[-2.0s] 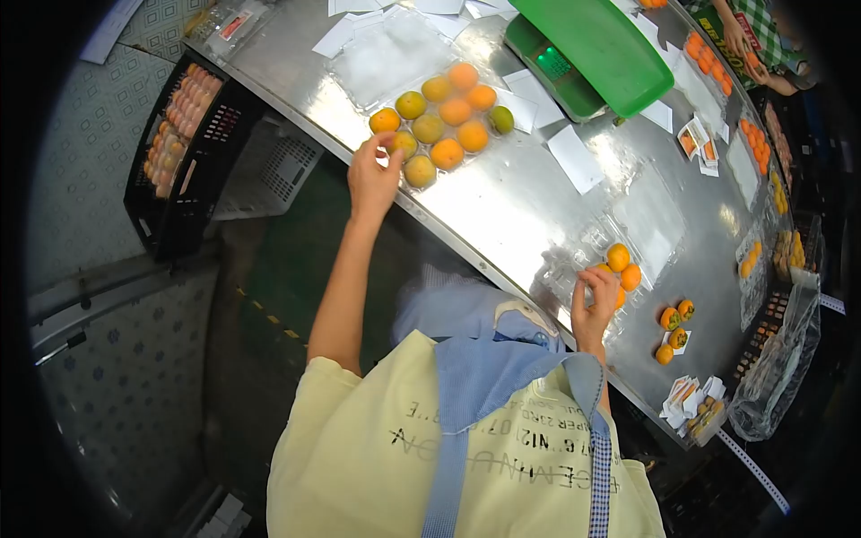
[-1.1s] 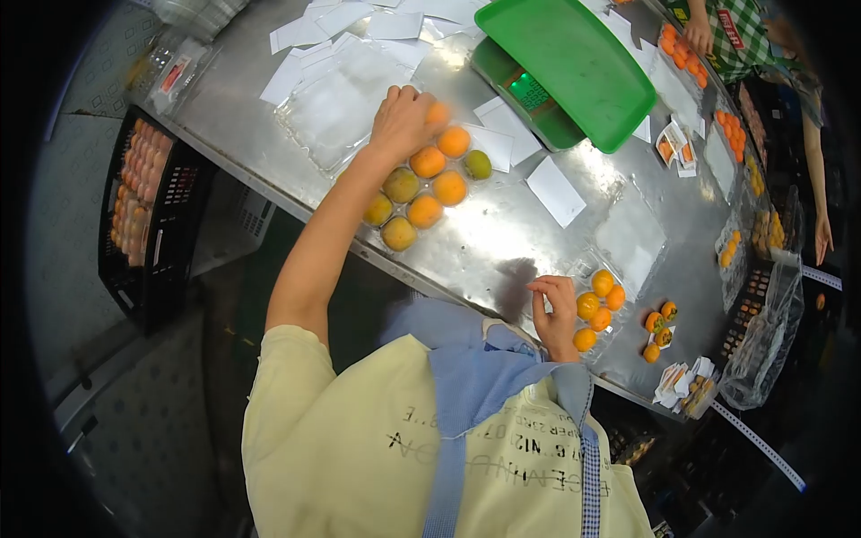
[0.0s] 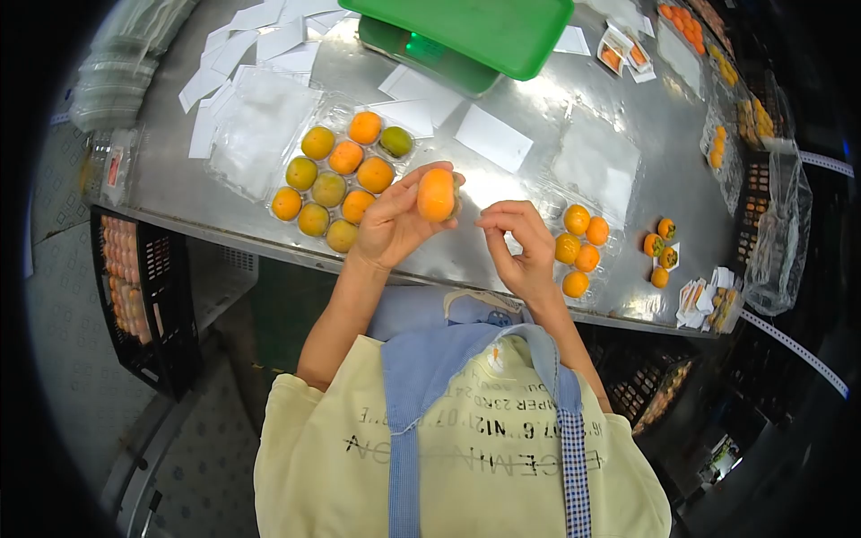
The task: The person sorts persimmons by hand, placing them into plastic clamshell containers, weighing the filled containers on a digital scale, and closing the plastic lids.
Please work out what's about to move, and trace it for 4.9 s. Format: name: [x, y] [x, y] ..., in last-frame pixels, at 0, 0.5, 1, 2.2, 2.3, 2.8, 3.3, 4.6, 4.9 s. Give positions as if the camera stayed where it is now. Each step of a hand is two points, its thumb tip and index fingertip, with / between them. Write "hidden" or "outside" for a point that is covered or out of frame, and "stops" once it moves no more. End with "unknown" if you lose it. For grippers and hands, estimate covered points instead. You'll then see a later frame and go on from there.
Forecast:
orange persimmon: [436, 194] [476, 226] [489, 226] [461, 233] [461, 234] [480, 214] [503, 216] [552, 207] [553, 206]
left hand: [409, 188]/[448, 163] [463, 202]/[491, 203] [478, 210]/[490, 212] [443, 187]/[483, 222] [443, 189]/[480, 223] [467, 194]/[484, 190] [458, 193]/[474, 189] [459, 208]/[464, 202] [462, 209]/[467, 205]
right hand: [488, 228]/[483, 220] [493, 222]/[488, 205] [473, 234]/[491, 205] [476, 246]/[484, 221] [475, 246]/[484, 222] [489, 238]/[498, 201] [499, 236]/[513, 198] [553, 222]/[564, 197] [552, 222]/[563, 196]

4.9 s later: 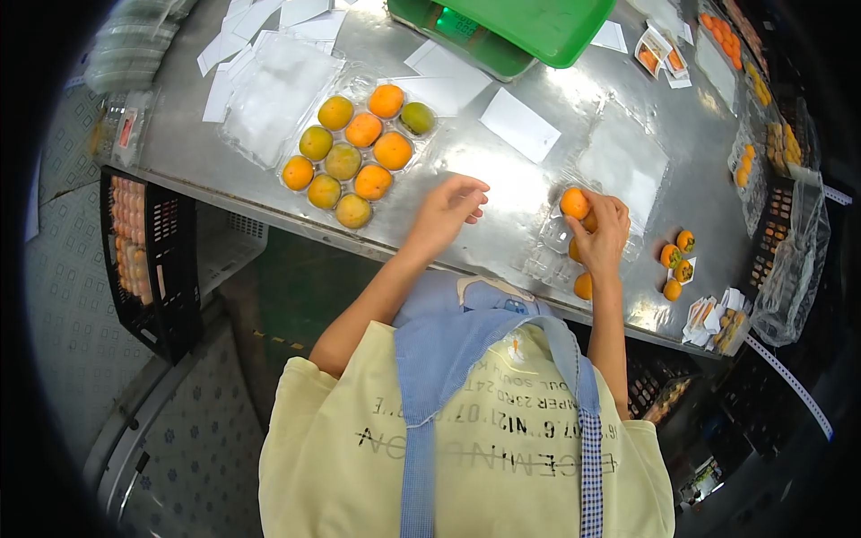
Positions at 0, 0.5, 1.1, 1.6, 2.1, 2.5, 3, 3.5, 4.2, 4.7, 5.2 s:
orange persimmon: [386, 101] [386, 101] [384, 98] [423, 131] [473, 175] [529, 228] [560, 235] stops
orange persimmon: [363, 129] [363, 129] [363, 129] [363, 129] [363, 129] [363, 129] [363, 129] [363, 129] [364, 131] [397, 134] [617, 223]
left hand: [480, 195]/[486, 191] [442, 164]/[442, 151] [374, 112]/[391, 81] [421, 162]/[419, 101] [448, 150]/[487, 163] [512, 208]/[514, 211] [490, 217]/[494, 206] [481, 261]/[479, 247] [351, 143]/[374, 117] [396, 162]/[392, 118] [548, 262]/[548, 178]
right hand: [572, 220]/[586, 194] [577, 215]/[597, 191] [584, 214]/[584, 205] [545, 204]/[544, 194] [509, 214]/[523, 179] [530, 246]/[548, 211] [560, 250]/[577, 226] [567, 252]/[580, 242] [547, 251]/[550, 250] [518, 246]/[521, 233] [639, 225]/[617, 214]

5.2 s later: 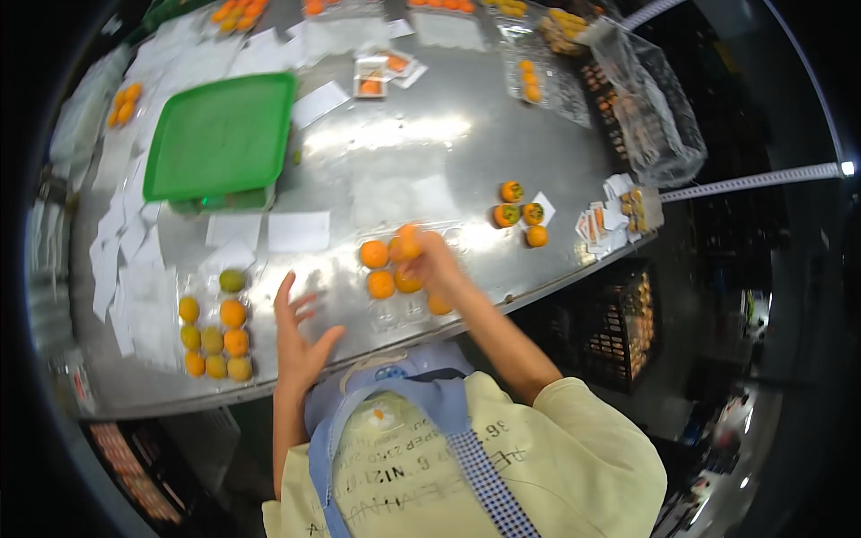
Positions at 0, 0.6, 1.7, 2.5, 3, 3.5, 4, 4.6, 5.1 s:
orange persimmon: [233, 313] [233, 313] [240, 328] [311, 332] [332, 312] [579, 118] hidden hidden hidden
left hand: [339, 326]/[290, 275] [277, 340]/[266, 324] [235, 346]/[226, 312] [317, 354]/[298, 318] [338, 335]/[319, 299] [328, 331]/[316, 304] [275, 339]/[268, 325] [196, 361]/[181, 358] [197, 363]/[181, 358]
right hand: [415, 232]/[398, 238] [467, 185]/[462, 175] [362, 294]/[357, 288] [319, 340]/[307, 313] [345, 317]/[330, 295] [604, 125]/[587, 114] [485, 183]/[481, 173] [378, 285]/[373, 279] [369, 297]/[364, 290]

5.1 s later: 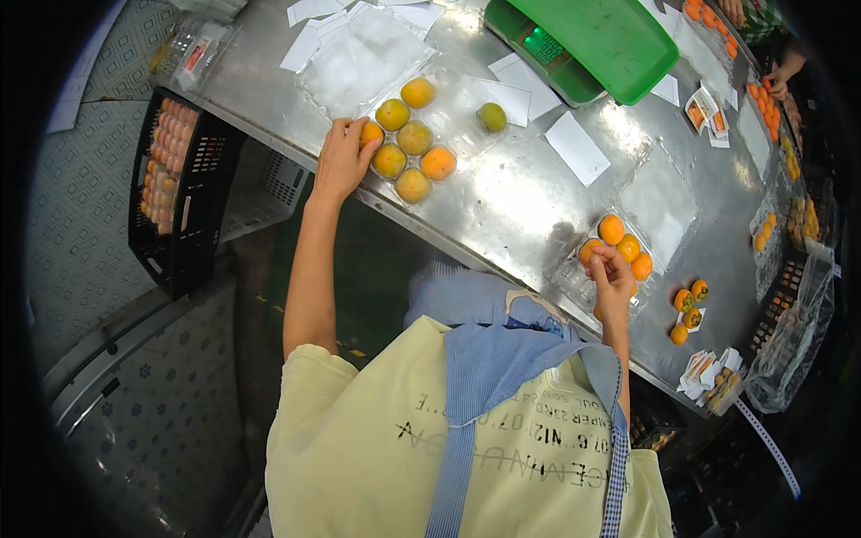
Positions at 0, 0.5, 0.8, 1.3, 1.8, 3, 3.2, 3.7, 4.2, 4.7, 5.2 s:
yellow-orange persimmon: [370, 134] [360, 143] [473, 187] [534, 220] [508, 223] [370, 137] stops
orange persimmon: [437, 163] [437, 163] [437, 163] [437, 163] [437, 163] [437, 163] [438, 164] [440, 162] [449, 159] [495, 200] [651, 301]
left hand: [378, 140]/[364, 120] [336, 133]/[365, 134] [447, 165]/[481, 183] [517, 202]/[544, 224] [506, 218]/[494, 222] [350, 142]/[345, 131] [364, 140]/[362, 127] [395, 147]/[394, 125] [436, 171]/[434, 131] [486, 227]/[481, 164] [565, 260]/[569, 232]
right hand: [594, 258]/[593, 249] [581, 253]/[579, 243] [553, 248]/[554, 232] [541, 257]/[564, 220] [504, 247]/[520, 208] [423, 133]/[427, 109] [433, 172]/[430, 137] [431, 159]/[444, 142] [447, 155]/[452, 143] [489, 200]/[491, 187] [677, 314]/[660, 300]

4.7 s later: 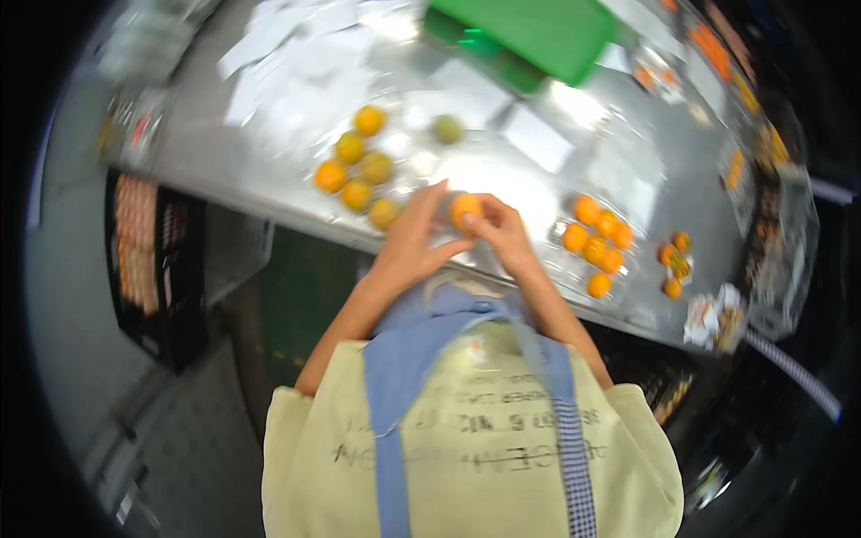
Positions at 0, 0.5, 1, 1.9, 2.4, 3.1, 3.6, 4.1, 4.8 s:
orange persimmon: [467, 211] [638, 266] [813, 308] hidden hidden hidden hidden hidden hidden
orange persimmon with green calyx: [679, 266] [679, 266] [679, 266] [691, 290] [661, 263] [639, 244] stops
yellow-orange persimmon with green calyx: [681, 241] [681, 241] [681, 241] [681, 241] [681, 241] [681, 241] [687, 241] [693, 278] [674, 276]
left hand: [466, 244]/[447, 183] [548, 253]/[545, 224] [561, 245]/[557, 225] [562, 259]/[555, 237] stops
right hand: [463, 216]/[461, 201] [666, 273]/[647, 263] [797, 291]/[790, 280] [687, 302]/[704, 281] [660, 277]/[676, 255] [641, 261]/[655, 241] [683, 243]/[686, 232] [707, 287]/[699, 261] [676, 291]/[681, 266]

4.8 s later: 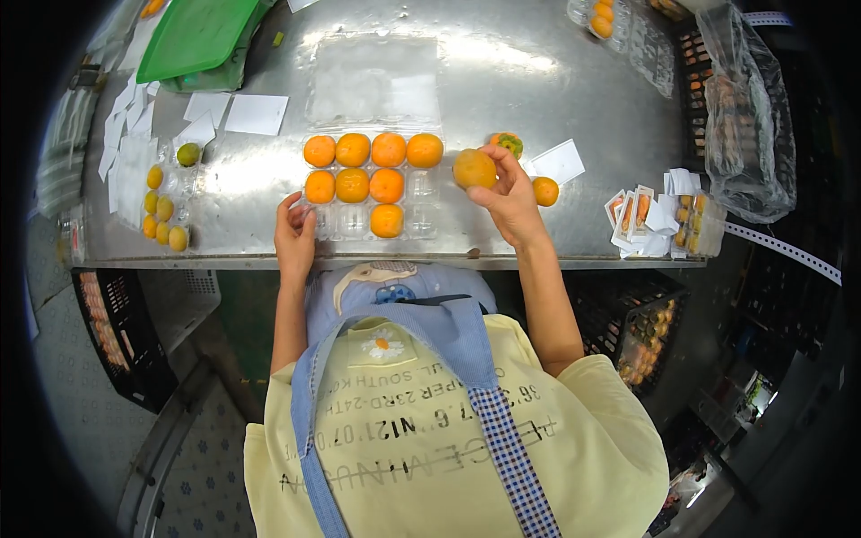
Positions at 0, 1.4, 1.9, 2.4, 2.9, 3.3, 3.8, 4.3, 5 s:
yellow-orange persimmon with green calyx: [474, 169] [393, 208] [363, 226] [341, 263] [316, 224] stops
orange persimmon with green calyx: [506, 145] [506, 145] [506, 145] [506, 145] [506, 145] [506, 145] [494, 151] [408, 198] [346, 244]
left hand: [313, 214]/[301, 194] [369, 224]/[377, 189] [332, 229]/[353, 211] [305, 229]/[345, 259] [298, 235]/[293, 226] [314, 227]/[300, 218] [314, 227]/[302, 217] [312, 228]/[303, 219] [354, 248]/[328, 213]
right hand: [469, 189]/[478, 149] [385, 239]/[397, 181] [365, 262]/[357, 205] [347, 288]/[326, 248] [322, 241]/[304, 214] [341, 209]/[334, 176] [479, 165]/[498, 131] [398, 227]/[404, 174] [346, 267]/[335, 227]

